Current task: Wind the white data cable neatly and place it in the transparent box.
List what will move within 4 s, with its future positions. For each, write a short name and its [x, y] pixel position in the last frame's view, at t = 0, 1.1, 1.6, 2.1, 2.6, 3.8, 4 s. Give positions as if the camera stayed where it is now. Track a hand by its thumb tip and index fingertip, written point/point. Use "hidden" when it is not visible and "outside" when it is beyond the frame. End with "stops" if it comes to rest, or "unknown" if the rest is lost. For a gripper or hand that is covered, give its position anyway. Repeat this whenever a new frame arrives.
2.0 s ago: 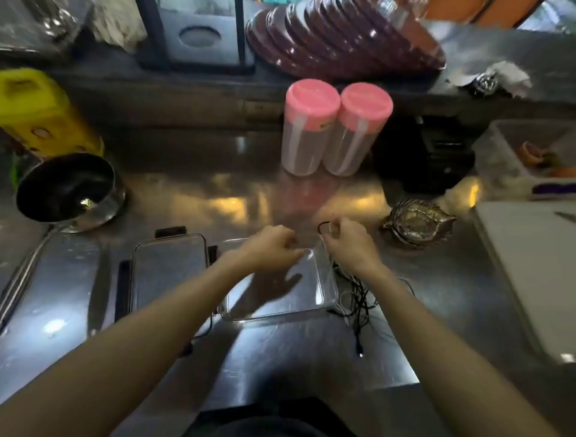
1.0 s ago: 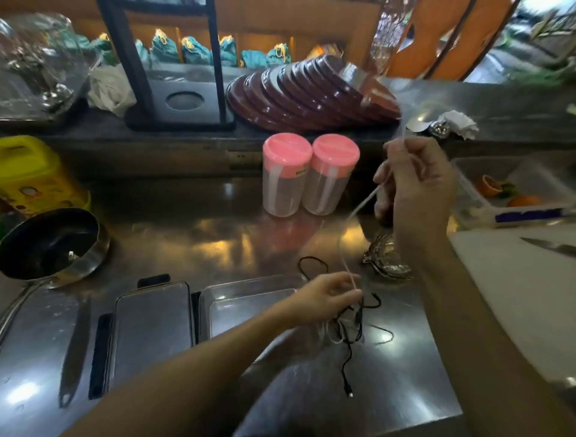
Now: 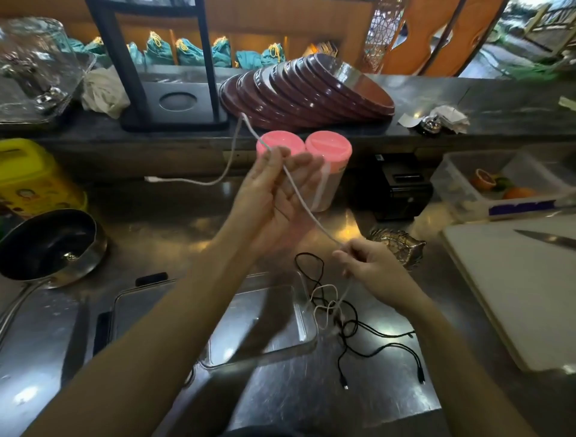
white data cable: [304, 205] [214, 294] [212, 241] [201, 307] [201, 259] [215, 249] [208, 235]
left hand: [281, 153]/[294, 152] [192, 281]/[168, 298] [204, 216]/[221, 231] [214, 203]/[243, 213] [177, 181]/[201, 191] [217, 201]/[226, 229] [212, 216]/[242, 235]
right hand: [335, 254]/[344, 267] [247, 219]/[236, 229] [223, 254]/[216, 257] [226, 265]/[216, 273] [205, 273]/[219, 302] [219, 250]/[220, 262] [213, 213]/[223, 230]

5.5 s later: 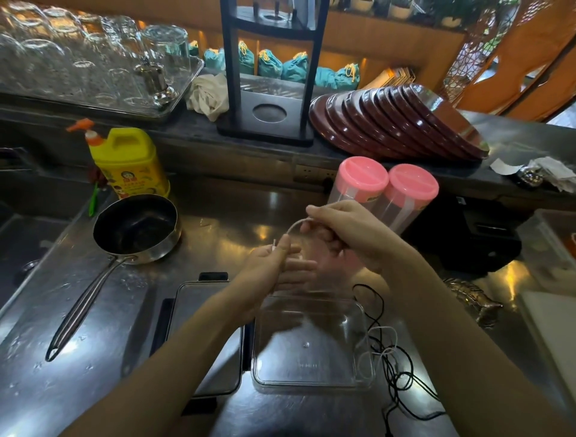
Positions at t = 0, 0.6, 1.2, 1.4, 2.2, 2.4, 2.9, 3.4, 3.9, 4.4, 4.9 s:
white data cable: [290, 234] [286, 242] [292, 270] [299, 281] [307, 271] [302, 263] [323, 275] [319, 281] [330, 256] [321, 261] [335, 278]
left hand: [290, 235]/[304, 251] [282, 219]/[307, 214] [304, 231]/[332, 244] [314, 252]/[336, 269] [305, 237]/[331, 248] [304, 224]/[325, 231] [327, 266]/[339, 279] [320, 245]/[342, 265] [329, 251]/[343, 275] [306, 225]/[316, 240] [316, 240]/[315, 260]
right hand: [307, 208]/[304, 235] [306, 268]/[301, 290] [321, 253]/[337, 265] [316, 233]/[321, 252] [314, 291]/[317, 313] [320, 310]/[333, 350] [315, 255]/[328, 264] [331, 234]/[327, 256] [354, 239]/[348, 254] [305, 303]/[312, 333] [368, 303]/[353, 284]

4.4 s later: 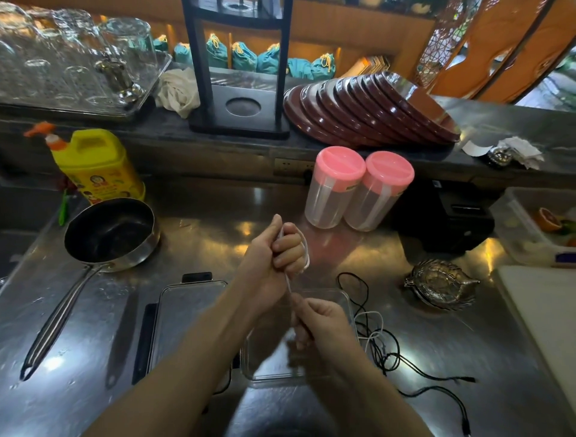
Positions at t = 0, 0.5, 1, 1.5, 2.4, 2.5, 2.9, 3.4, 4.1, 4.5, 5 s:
white data cable: [299, 252] [313, 268] [316, 277] [308, 284] [301, 270] [299, 264] [304, 274] [301, 274] [297, 280] [301, 283] [294, 285]
left hand: [283, 218]/[292, 233] [292, 232]/[292, 252] [303, 241]/[299, 265] [300, 245]/[300, 271] [281, 239]/[285, 258] [277, 234]/[281, 255] [291, 240]/[302, 261] [293, 243]/[294, 250] [297, 249]/[305, 263] [298, 258]/[311, 265] [290, 275]/[299, 271]
right hand: [286, 296]/[295, 324] [346, 290]/[332, 272] [315, 277]/[314, 284] [318, 290]/[319, 296] [323, 247]/[314, 249] [337, 240]/[324, 249] [318, 274]/[310, 274] [317, 272]/[306, 279] [302, 261]/[300, 254] [301, 256]/[310, 257] [301, 275]/[296, 279]

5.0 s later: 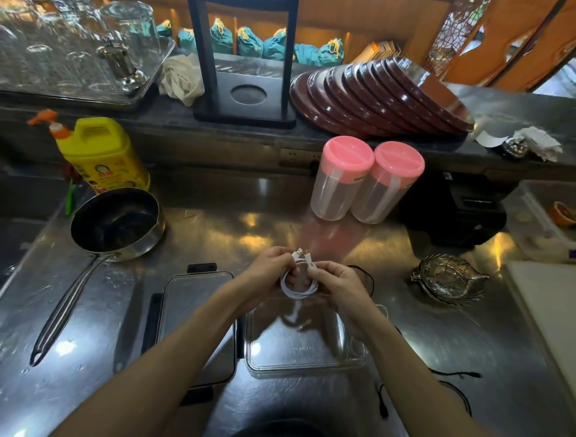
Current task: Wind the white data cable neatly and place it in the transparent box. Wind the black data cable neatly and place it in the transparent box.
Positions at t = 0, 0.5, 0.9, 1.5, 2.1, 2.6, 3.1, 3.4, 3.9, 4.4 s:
white data cable: [300, 278] [306, 311] [294, 319] [280, 320] [267, 318] stops
black data cable: [452, 384] [452, 384] [452, 384] [452, 384] [452, 384] [452, 384] [441, 400] [481, 376] [448, 318] [374, 247]
left hand: [295, 268]/[304, 264] [304, 306]/[304, 295] [283, 314]/[286, 314] [275, 310]/[280, 308] [268, 289]/[268, 285] [416, 382]/[415, 381] [396, 388]/[398, 381] [423, 381]/[429, 365] [393, 304]/[401, 312] [340, 311]/[339, 322]
right hand: [307, 269]/[302, 272] [315, 302]/[313, 305] [303, 311]/[303, 318] [279, 308]/[284, 322] [304, 311]/[304, 316] [423, 356]/[422, 349] [429, 404]/[425, 400] [474, 372]/[470, 357] [458, 286]/[452, 275] [431, 162]/[434, 142]

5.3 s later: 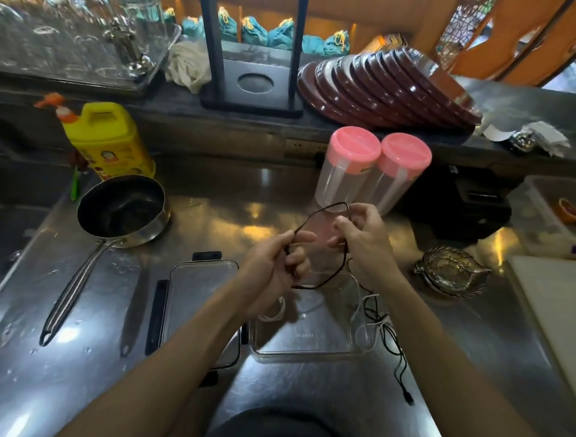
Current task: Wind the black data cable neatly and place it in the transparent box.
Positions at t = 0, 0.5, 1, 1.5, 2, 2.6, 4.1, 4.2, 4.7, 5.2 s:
black data cable: [328, 243] [327, 211] [318, 231] [276, 233] [304, 249] [294, 233] [307, 239] [308, 238] [307, 245] [309, 250]
left hand: [294, 231]/[315, 240] [319, 238]/[336, 240] [319, 220]/[345, 213] [271, 197]/[276, 183] [306, 251]/[322, 241] [290, 215]/[308, 210] [289, 219]/[294, 225] [291, 220]/[295, 224] [291, 222]/[292, 229] [295, 230]/[295, 237]
right hand: [340, 218]/[344, 211] [318, 227]/[309, 186] [311, 223]/[306, 222] [294, 267]/[295, 283] [316, 215]/[320, 217] [302, 247]/[293, 259] [324, 254]/[316, 247] [329, 257]/[317, 244] [313, 262]/[302, 248] [320, 252]/[314, 238]

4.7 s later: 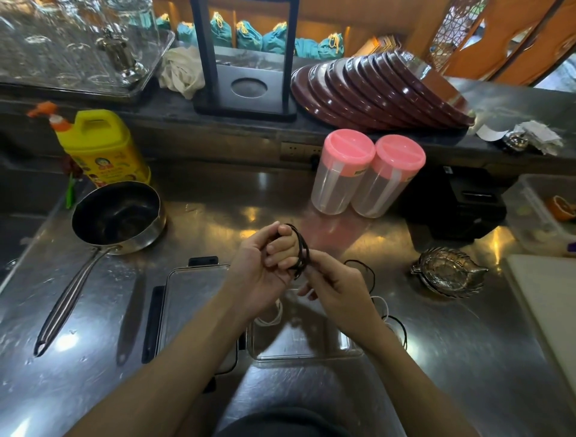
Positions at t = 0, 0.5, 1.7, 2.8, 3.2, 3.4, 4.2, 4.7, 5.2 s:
left hand: [285, 227]/[286, 234] [289, 235]/[289, 242] [271, 225]/[282, 233] [292, 234]/[306, 247] [294, 234]/[306, 247] [295, 240]/[308, 247] [291, 233]/[300, 247] [301, 232]/[309, 247] [290, 246]/[304, 246]
right hand: [308, 266]/[296, 253] [314, 256]/[309, 242] [320, 253]/[308, 248] [317, 249]/[309, 248] [310, 244]/[300, 251] [308, 244]/[295, 245] [305, 260]/[307, 256] [301, 274]/[295, 270] [312, 268]/[308, 265]

